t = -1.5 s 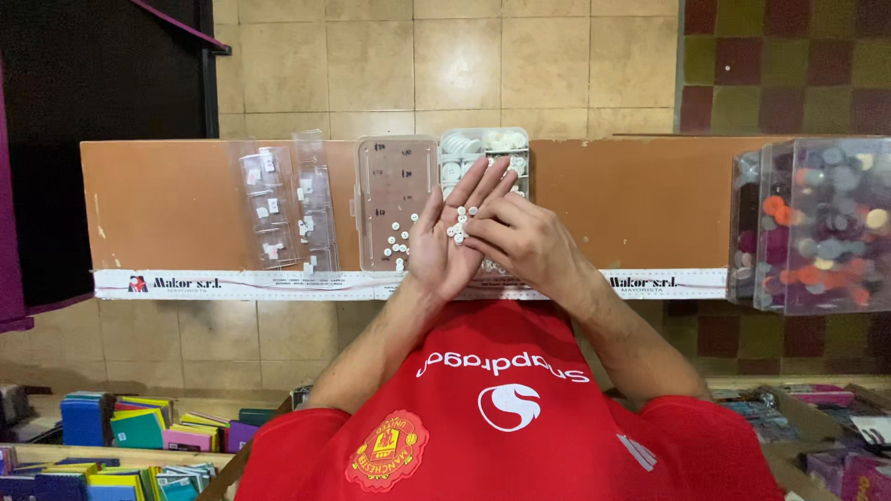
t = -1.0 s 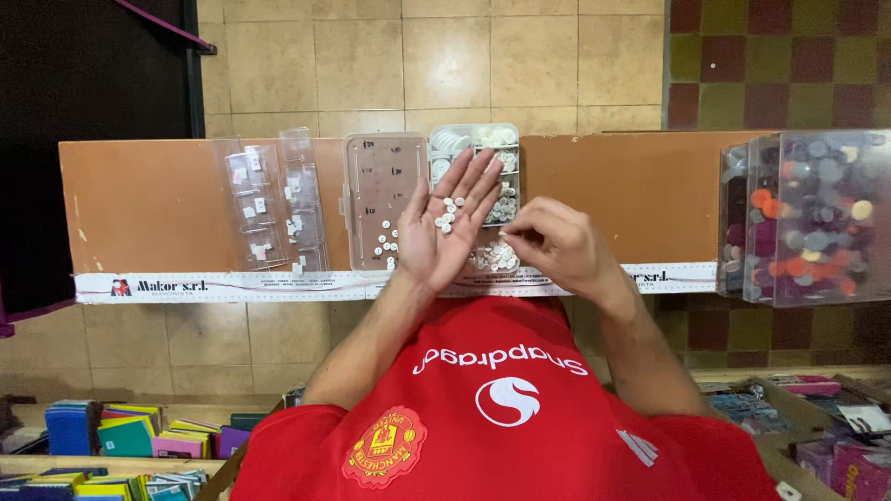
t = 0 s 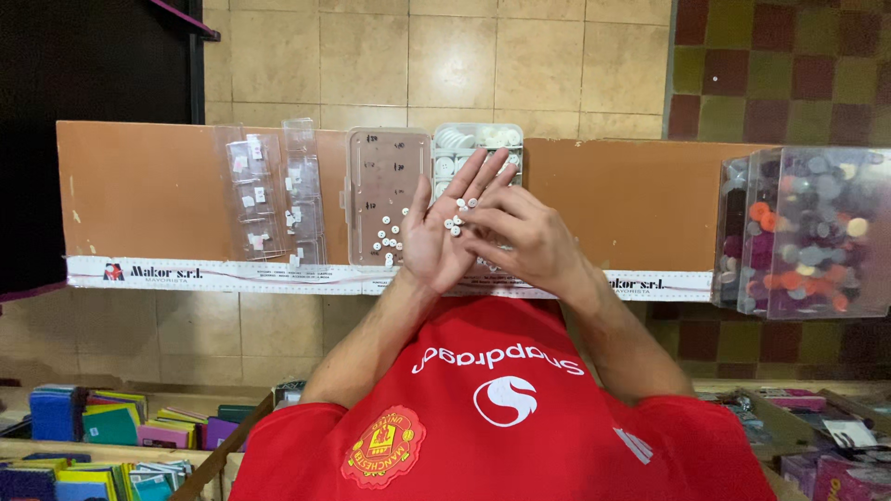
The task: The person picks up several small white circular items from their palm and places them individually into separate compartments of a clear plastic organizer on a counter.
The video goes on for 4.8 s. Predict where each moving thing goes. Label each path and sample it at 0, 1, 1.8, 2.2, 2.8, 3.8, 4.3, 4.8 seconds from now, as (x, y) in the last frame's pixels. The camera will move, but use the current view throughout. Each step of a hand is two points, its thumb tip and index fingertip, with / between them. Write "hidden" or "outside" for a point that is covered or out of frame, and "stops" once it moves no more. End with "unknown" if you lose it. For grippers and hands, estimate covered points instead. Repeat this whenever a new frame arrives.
handful of small white buttons: (458, 217) (448, 215) (438, 206) (439, 206) (440, 206) (439, 210) (461, 219) (451, 214)
left hand: (419, 173)/(485, 149) (418, 174)/(482, 148) (398, 172)/(460, 144) unknown
right hand: (464, 241)/(465, 218) (458, 225)/(457, 218) (504, 240)/(509, 231) (506, 238)/(514, 228) (511, 237)/(501, 229) (499, 246)/(496, 239) (459, 246)/(461, 224) (458, 231)/(450, 222)

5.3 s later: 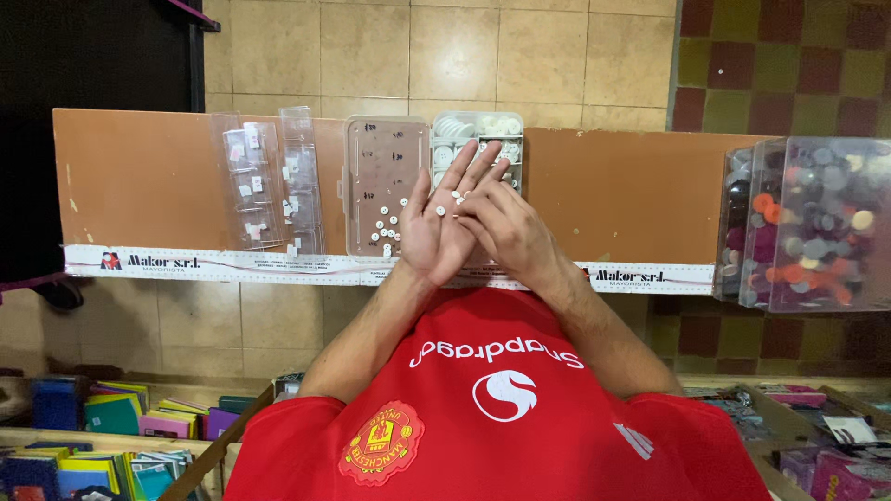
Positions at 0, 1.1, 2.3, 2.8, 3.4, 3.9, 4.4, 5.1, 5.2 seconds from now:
handful of small white buttons: (451, 202) (441, 191) (458, 193) (442, 202) hidden hidden (469, 198) hidden hidden
left hand: (422, 168)/(476, 140) (397, 160)/(456, 130) (411, 163)/(477, 134) (388, 172)/(456, 141) (404, 173)/(473, 156) (425, 168)/(492, 158) (410, 167)/(472, 146) (425, 191)/(479, 158) (418, 190)/(473, 157)
right hand: (460, 219)/(457, 212) (494, 248)/(505, 228) (459, 221)/(465, 210) (478, 230)/(479, 222) (446, 213)/(443, 206) (477, 211)/(475, 211) (503, 233)/(501, 228) (478, 219)/(477, 210) (478, 222)/(478, 213)

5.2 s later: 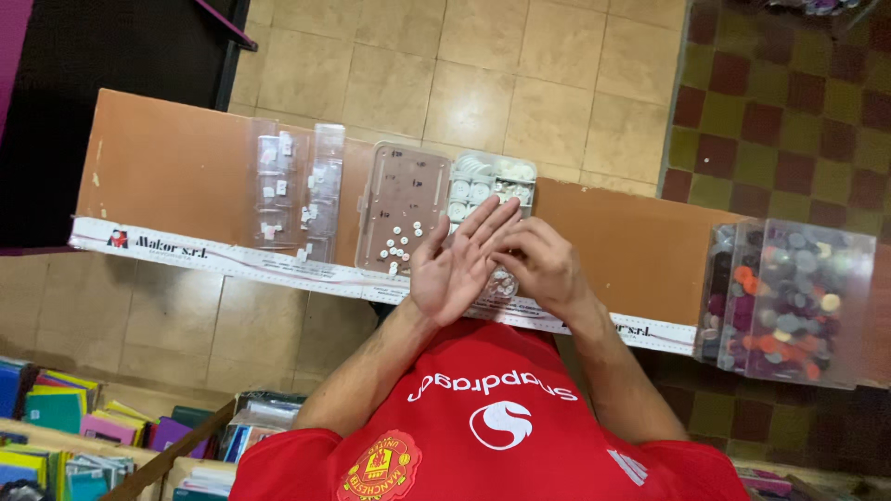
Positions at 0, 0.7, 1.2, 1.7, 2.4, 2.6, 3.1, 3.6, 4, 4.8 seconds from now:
few small white buttons: hidden hidden hidden hidden hidden hidden hidden (429, 215) (430, 222) (449, 250)
left hand: (442, 215)/(494, 194) (355, 241)/(356, 225) (361, 253)/(364, 241) (363, 252)/(369, 243) (365, 230)/(377, 222) (364, 217)/(374, 211) (379, 237)/(382, 228) (377, 291)/(388, 289) (385, 292)/(385, 285) (407, 222)/(422, 211)
right hand: (491, 252)/(492, 245) (385, 280)/(376, 232) (379, 270)/(377, 254) (385, 274)/(388, 276) (388, 272)/(393, 268) (388, 282)/(390, 273) (403, 221)/(401, 216) (425, 221)/(425, 213) (426, 234)/(428, 224) (444, 257)/(450, 247)

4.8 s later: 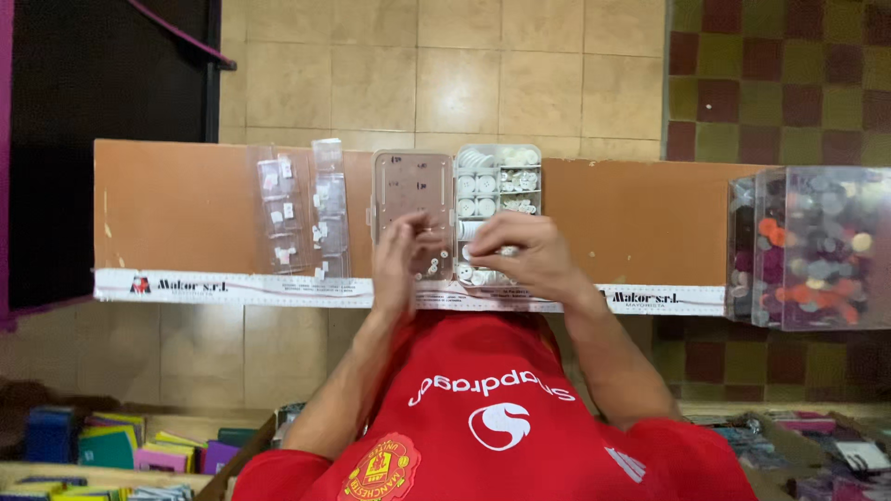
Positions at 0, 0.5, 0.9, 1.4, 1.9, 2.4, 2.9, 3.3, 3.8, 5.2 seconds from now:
few small white buttons: (468, 255) (475, 253) (481, 251) (487, 250) (451, 224) (479, 243) (479, 255) (488, 244) (466, 229) (486, 227)
left hand: (420, 231)/(433, 217) (462, 208)/(504, 191) (480, 203)/(522, 189) (487, 197)/(528, 186) (437, 184)/(472, 168) (440, 197)/(498, 167) (449, 201)/(511, 175) (451, 194)/(516, 167) (417, 183)/(486, 152) (429, 178)/(512, 148)
right hand: (463, 262)/(468, 252) (465, 258)/(456, 258) (495, 259)/(490, 256) (496, 248)/(489, 245) (557, 255)/(555, 253) (506, 261)/(507, 243) (488, 253)/(489, 240) (491, 238)/(491, 228) (538, 259)/(539, 253) (515, 251)/(529, 241)

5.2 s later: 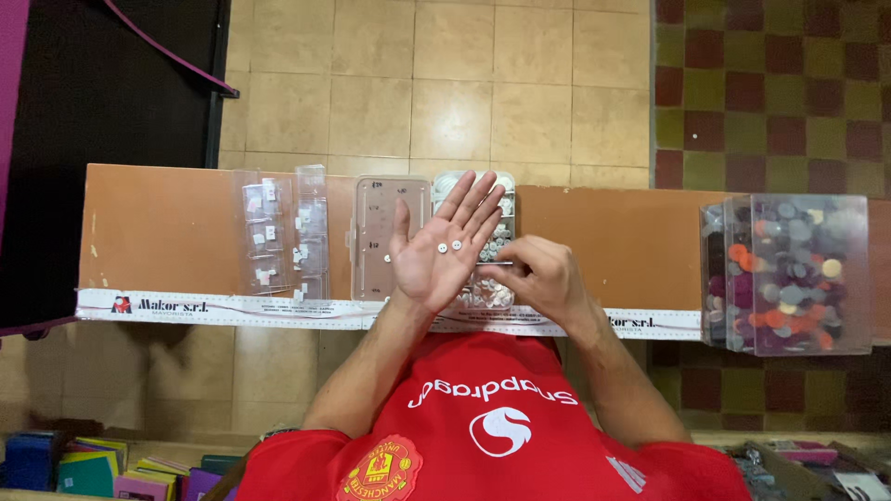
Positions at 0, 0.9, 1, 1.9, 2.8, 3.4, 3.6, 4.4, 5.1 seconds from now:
small white button: hidden hidden hidden hidden hidden (386, 254) (386, 254) (383, 253) (346, 266)
left hand: (392, 200)/(473, 172) (398, 192)/(481, 166) (407, 194)/(491, 172) (291, 241)/(310, 217) (378, 267)/(381, 253) (377, 262)/(382, 255) (385, 280)/(385, 253) (379, 253)/(382, 249) (347, 234)/(382, 226)
right hand: (480, 271)/(493, 260) (502, 276)/(499, 266) (490, 264)/(489, 249) (491, 278)/(491, 272) (388, 261)/(394, 252) (389, 262)/(392, 252) (386, 260)/(390, 252) (389, 256)/(390, 253) (354, 281)/(356, 271)

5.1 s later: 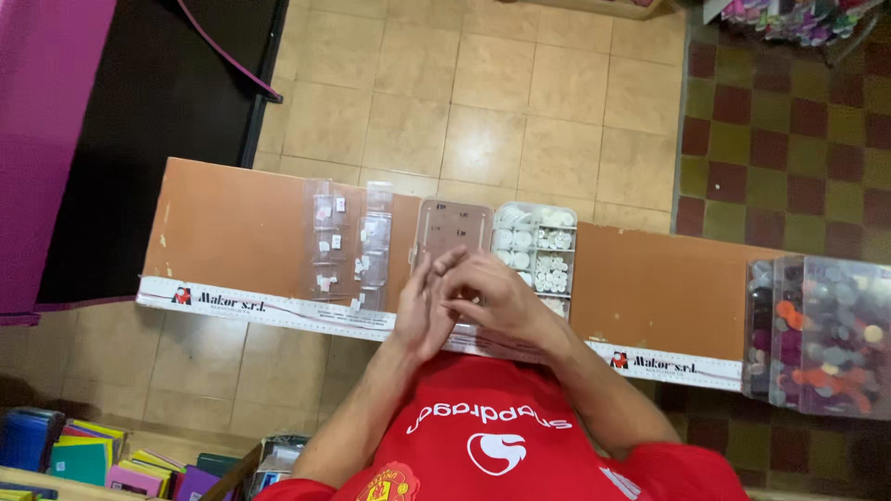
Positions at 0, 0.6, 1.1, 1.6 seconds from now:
small white button: (425, 285) (394, 294) (402, 294) (403, 286)
left hand: (429, 255)/(460, 251) (345, 255)/(387, 227) (351, 254)/(400, 227) (356, 248)/(401, 224)
right hand: (440, 302)/(444, 293) (464, 280)/(462, 269) (457, 269)/(457, 272) (456, 265)/(455, 262)

